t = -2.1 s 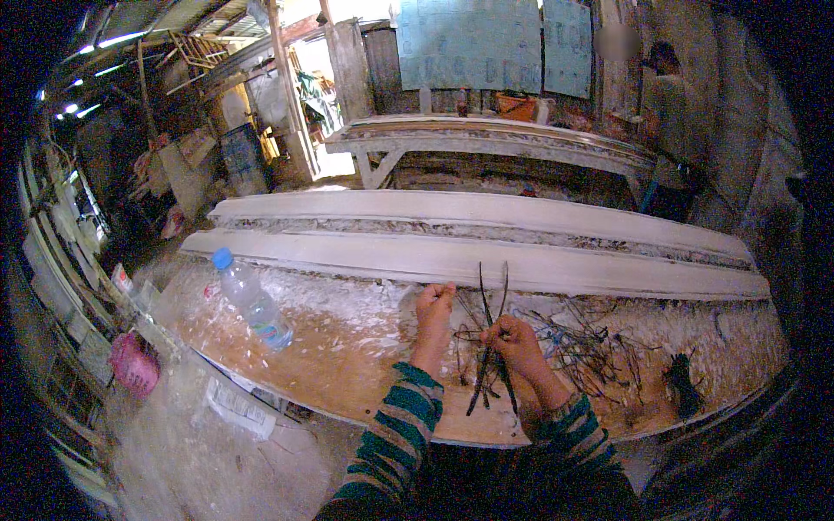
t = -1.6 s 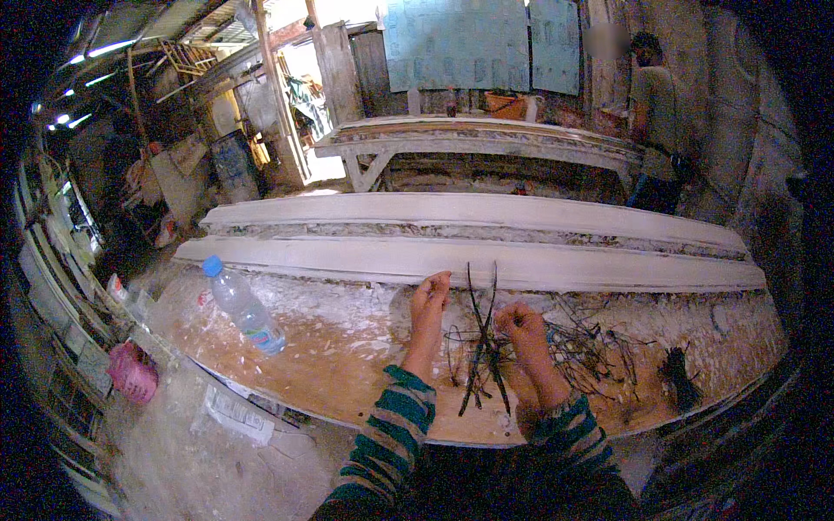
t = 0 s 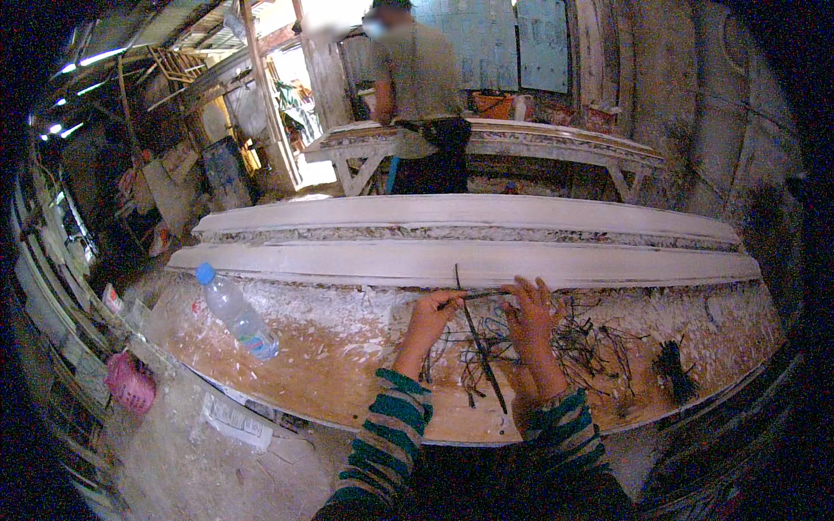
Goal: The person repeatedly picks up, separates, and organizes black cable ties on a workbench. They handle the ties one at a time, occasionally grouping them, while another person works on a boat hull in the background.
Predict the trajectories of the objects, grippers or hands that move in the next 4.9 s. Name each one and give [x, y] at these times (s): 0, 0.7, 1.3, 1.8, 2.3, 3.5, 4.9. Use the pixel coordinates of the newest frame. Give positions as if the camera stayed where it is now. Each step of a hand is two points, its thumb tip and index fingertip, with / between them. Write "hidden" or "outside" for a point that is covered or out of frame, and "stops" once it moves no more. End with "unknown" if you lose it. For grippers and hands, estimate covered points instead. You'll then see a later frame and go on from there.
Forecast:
black cable tie strip: [483, 294] [478, 299] [470, 300] [475, 286] [492, 279] [503, 287] [476, 272]
left hand: [462, 302]/[462, 294] [456, 297]/[459, 287] [435, 284]/[433, 274] [425, 281]/[424, 274] [432, 283]/[438, 278] [447, 308]/[445, 303] [483, 310]/[479, 316]
right hand: [507, 305]/[507, 293] [504, 304]/[497, 304] [499, 316]/[500, 313] [530, 293]/[529, 294] [568, 279]/[555, 278] [567, 279]/[567, 268] [491, 318]/[493, 313]

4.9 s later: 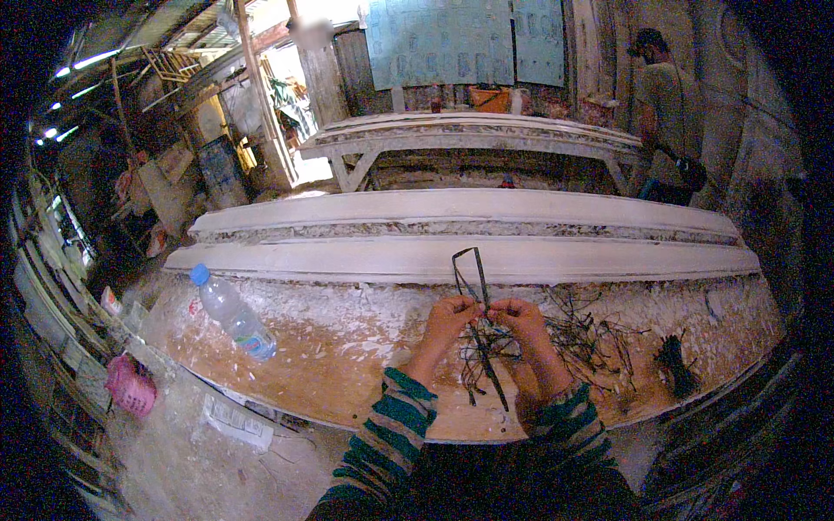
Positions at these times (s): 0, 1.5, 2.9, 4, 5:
black cable tie strip: [474, 267] [469, 277] [468, 276] [499, 278] [492, 282]

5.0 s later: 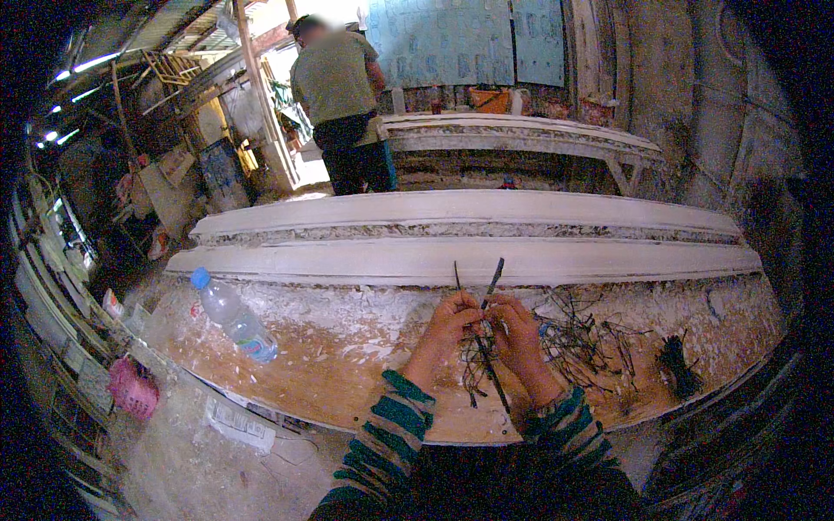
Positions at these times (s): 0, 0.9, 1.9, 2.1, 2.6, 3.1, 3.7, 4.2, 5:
black cable tie strip: [493, 284] [510, 292] [496, 314] [489, 311] stops
left hand: [479, 312]/[475, 309] [487, 310]/[471, 288] [489, 311]/[480, 294] [488, 309]/[478, 288] [487, 310]/[479, 287] [484, 311]/[479, 292] [483, 309]/[480, 301] [481, 306]/[480, 301] [481, 313]/[480, 310]

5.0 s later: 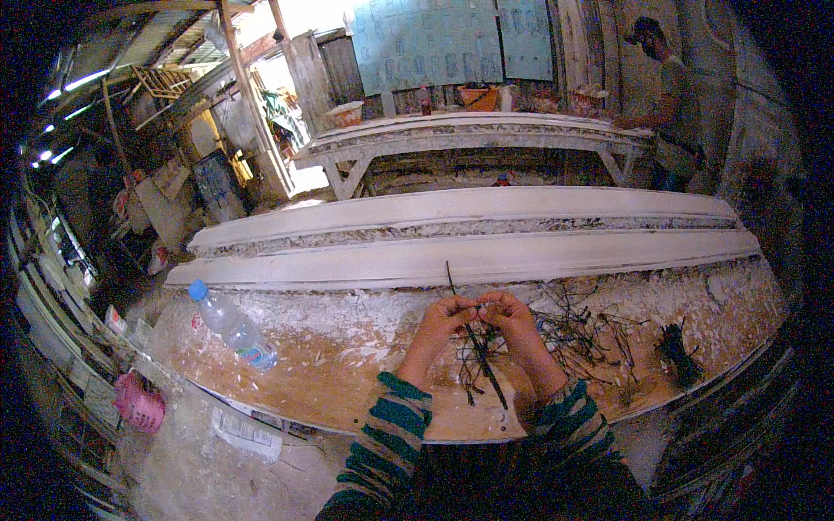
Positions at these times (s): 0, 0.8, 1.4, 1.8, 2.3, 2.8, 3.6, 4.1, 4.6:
black cable tie strip: [477, 307] [472, 306] [493, 302] [467, 304] [484, 305] [480, 300] [460, 321] [501, 319] [468, 301]
left hand: [475, 311]/[474, 308] [464, 298]/[463, 298] [483, 319]/[479, 294] [449, 298]/[447, 291] [475, 313]/[469, 316] [462, 307]/[453, 312] [452, 305]/[456, 300] [491, 344]/[486, 341] [449, 297]/[444, 299]
right hand: [481, 314]/[480, 301] [481, 315]/[484, 303] [492, 302]/[495, 300] [498, 304]/[491, 297] [499, 305]/[501, 293] [502, 301]/[503, 296] [466, 346]/[469, 340] [506, 294]/[509, 296] [487, 308]/[488, 308]

